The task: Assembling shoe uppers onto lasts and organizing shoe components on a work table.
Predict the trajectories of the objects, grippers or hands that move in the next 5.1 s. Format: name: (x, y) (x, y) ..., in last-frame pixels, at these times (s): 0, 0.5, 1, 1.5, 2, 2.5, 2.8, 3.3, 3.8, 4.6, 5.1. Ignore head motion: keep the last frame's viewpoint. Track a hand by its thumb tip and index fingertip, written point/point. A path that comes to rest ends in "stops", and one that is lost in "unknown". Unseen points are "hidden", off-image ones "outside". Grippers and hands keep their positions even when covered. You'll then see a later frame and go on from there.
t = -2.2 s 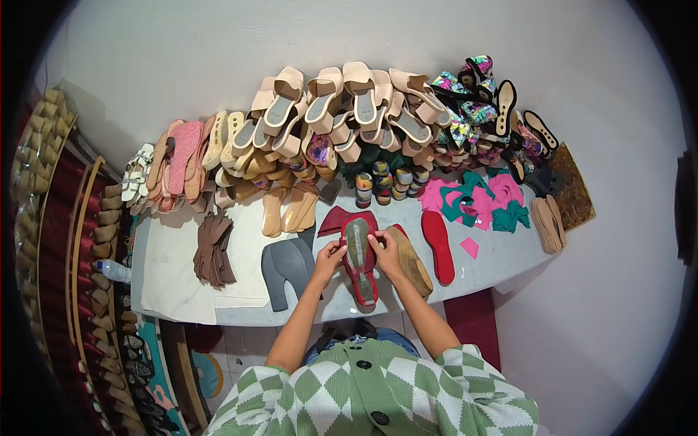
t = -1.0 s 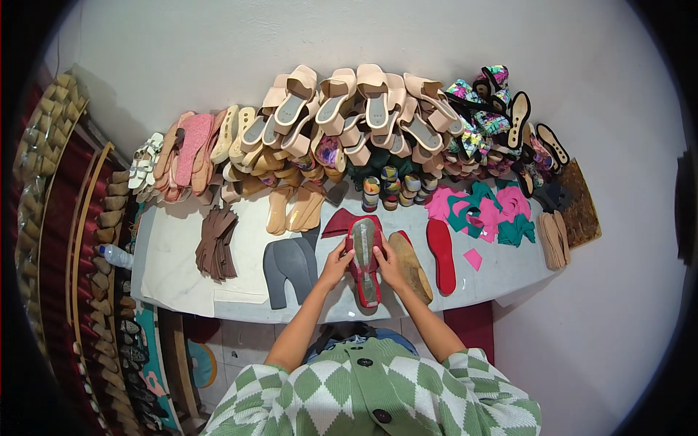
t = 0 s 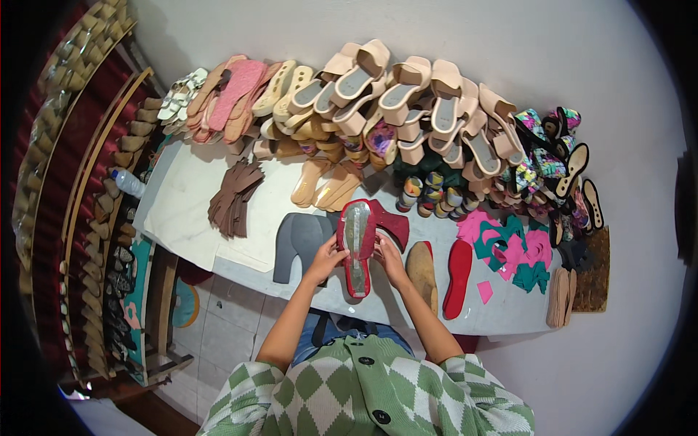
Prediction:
maroon sandal upper on wooden last: (357, 246) (278, 249) (255, 246) (261, 245) (259, 246) (260, 244) (261, 245) (261, 247) (261, 247) (253, 246) (245, 245)
dark grey rubber sole: (312, 240) (313, 241) (335, 244) (332, 250) (329, 245) (328, 251) (324, 245) stops
dark grey rubber sole: (286, 249) (286, 249) (286, 249) (286, 249) (286, 249) (286, 249) (286, 249) (290, 243) (291, 243) (255, 232) (240, 235)
left hand: (348, 252)/(347, 234) (268, 254)/(271, 242) (246, 249)/(249, 238) (252, 250)/(254, 235) (250, 250)/(251, 236) (250, 248)/(252, 232) (251, 248)/(253, 232) (252, 252)/(253, 232) (251, 251)/(253, 232) (249, 252)/(243, 222) (235, 227)/(250, 222)
right hand: (382, 242)/(374, 234) (312, 265)/(323, 247) (332, 260)/(336, 248) (333, 269)/(344, 257) (320, 267)/(335, 255) (332, 263)/(344, 254) (322, 266)/(330, 258) (290, 267)/(308, 255) (294, 271)/(306, 257) (262, 269)/(275, 246) (250, 273)/(258, 255)

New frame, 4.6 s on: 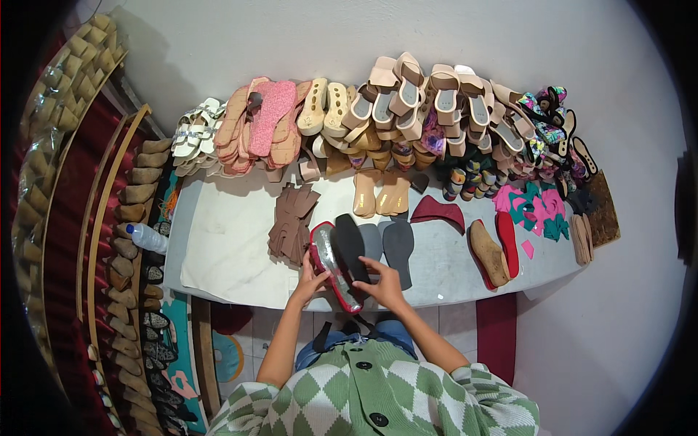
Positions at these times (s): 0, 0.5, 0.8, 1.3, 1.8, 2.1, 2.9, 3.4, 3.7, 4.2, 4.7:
maroon sandal upper on wooden last: (330, 267) (321, 268) (325, 268) (340, 260) (340, 264) (342, 271) (379, 273) (457, 268) (462, 265) (458, 268) (462, 273)
dark grey rubber sole: (351, 247) (334, 255) (335, 255) (328, 260) (325, 262) (326, 264) (364, 251) (459, 248) (464, 242) (456, 241) (466, 247)
left hand: (330, 274)/(311, 247) (309, 253)/(315, 245) (311, 248)/(322, 247) (301, 247)/(315, 246) (302, 247)/(308, 244) (304, 246)/(309, 242) (340, 221)/(347, 222) (450, 216)/(453, 221) (451, 212)/(452, 212) (438, 215)/(435, 211) (453, 216)/(450, 213)
right hand: (356, 285)/(363, 259) (343, 293)/(348, 273) (344, 293)/(349, 271) (341, 296)/(341, 275) (341, 300)/(341, 279) (340, 300)/(340, 280) (385, 279)/(385, 268) (458, 260)/(457, 247) (464, 252)/(460, 241) (463, 230)/(457, 230) (469, 206)/(465, 217)

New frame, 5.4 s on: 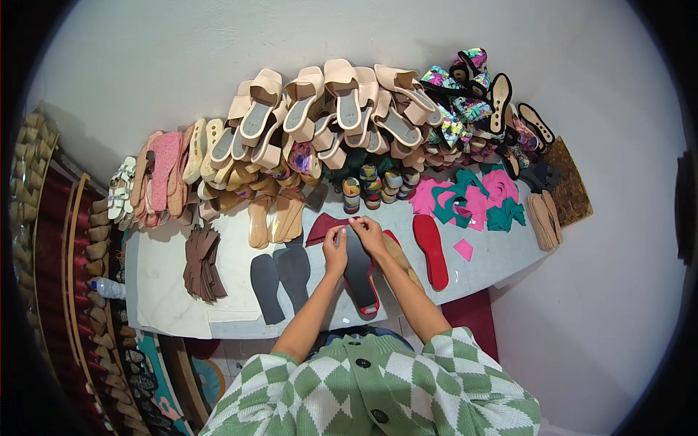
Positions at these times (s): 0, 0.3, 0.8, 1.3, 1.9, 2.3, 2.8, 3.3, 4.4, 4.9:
maroon sandal upper on wooden last: (365, 292) (359, 291) (359, 290) (362, 291) (362, 287) (366, 290) (363, 287) (356, 289) (346, 288) (342, 294)
dark grey rubber sole: (358, 265) (354, 262) (353, 262) (360, 262) (360, 256) (363, 256) (356, 253) (346, 259) (340, 280) (338, 285)
left hand: (344, 231)/(344, 229) (337, 229)/(337, 228) (337, 230)/(337, 229) (344, 229)/(341, 228) (343, 229)/(341, 228) (346, 228)/(344, 227) (337, 231)/(335, 228) (321, 240)/(320, 237) (324, 256)/(320, 259) (323, 260)/(322, 268)
right hand: (351, 221)/(354, 227) (352, 233)/(351, 233) (351, 244)/(355, 245) (370, 226)/(367, 247) (372, 240)/(370, 254) (375, 247)/(374, 258) (368, 249)/(369, 259) (360, 260)/(367, 274) (353, 256)/(361, 267) (351, 261)/(356, 272)

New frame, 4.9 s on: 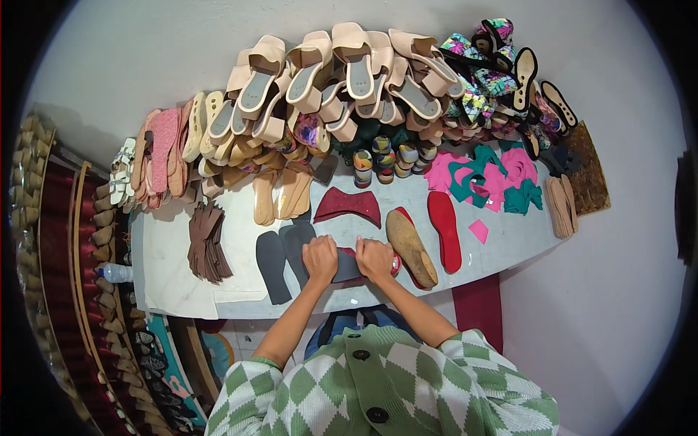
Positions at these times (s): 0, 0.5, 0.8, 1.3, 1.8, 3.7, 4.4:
maroon sandal upper on wooden last: (350, 275) (353, 274) (350, 269) (346, 272) (355, 270) (343, 247) (346, 251)
dark grey rubber sole: (346, 265) (349, 263) (344, 258) (335, 258) (336, 262) (333, 243) (336, 245)
multicolored block heel: (362, 161) (362, 161) (362, 161) (362, 161) (362, 161) (363, 159) (381, 222)
left hand: (331, 238)/(330, 246) (335, 235)/(333, 244) (323, 234)/(319, 240) (300, 237)/(303, 249) (300, 242)/(305, 255) (326, 267)/(323, 229) (326, 267)/(327, 231)
right hand: (360, 239)/(365, 251) (361, 240)/(366, 252) (364, 238)/(367, 249) (348, 232)/(354, 245) (341, 236)/(346, 245) (356, 170)/(361, 153) (389, 209)/(377, 214)

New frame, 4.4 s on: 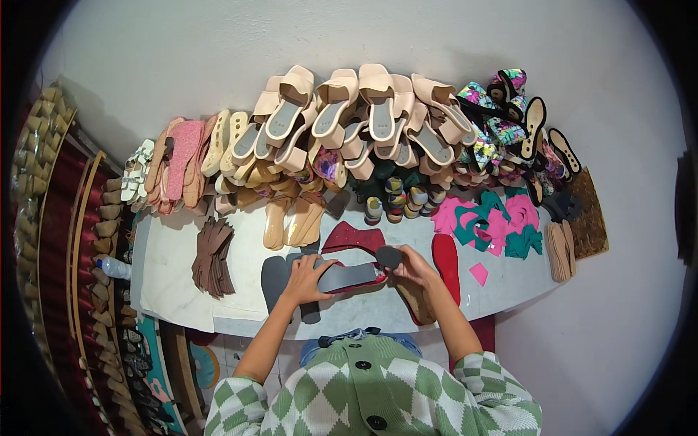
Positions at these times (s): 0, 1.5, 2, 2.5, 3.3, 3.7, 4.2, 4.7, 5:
multicolored block heel: (388, 258) (380, 274) (380, 276) (380, 276) (381, 275) (384, 274) (382, 283) stops
left hand: (331, 297)/(336, 262) (337, 297)/(346, 267) (337, 297)/(347, 267) (337, 296)/(348, 266) (337, 296)/(347, 265) (318, 263)/(312, 248) (294, 254)/(295, 265) stops
right hand: (398, 247)/(385, 251) (387, 267)/(384, 267) (387, 269)/(384, 268) (386, 271)/(385, 270) (377, 275)/(384, 276) (378, 274)/(380, 271) (377, 283)/(379, 275) stops

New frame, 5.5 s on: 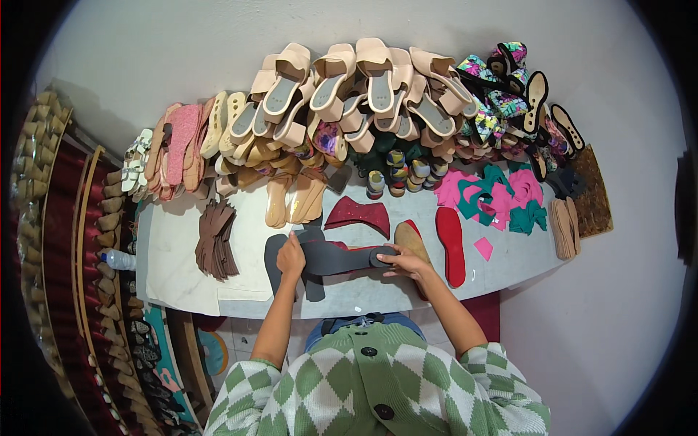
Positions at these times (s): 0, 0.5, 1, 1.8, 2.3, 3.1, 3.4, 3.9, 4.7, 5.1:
maroon sandal upper on wooden last: (346, 249) (349, 256) (359, 247) (354, 255) (357, 253) (355, 259) (359, 261) stops
multicolored block heel: (384, 257) (379, 275) (384, 272) (382, 282) (382, 280) (384, 282) stops
left hand: (291, 234)/(296, 248) (298, 240)/(307, 254) (315, 233)/(315, 231) (315, 247)/(309, 235) (320, 269)/(329, 232) (325, 273)/(327, 240) (335, 274)/(341, 242) (335, 276)/(342, 244) (365, 274)/(373, 255) (390, 248)/(378, 261)
right hand: (379, 258)/(383, 249) (375, 287)/(380, 253) (382, 275)/(389, 252) (380, 282)/(383, 268) (382, 281)/(384, 265) (381, 287)/(382, 272) (384, 289)/(393, 274) (383, 290)/(400, 269) (377, 283)/(395, 259) (383, 290)/(397, 269)

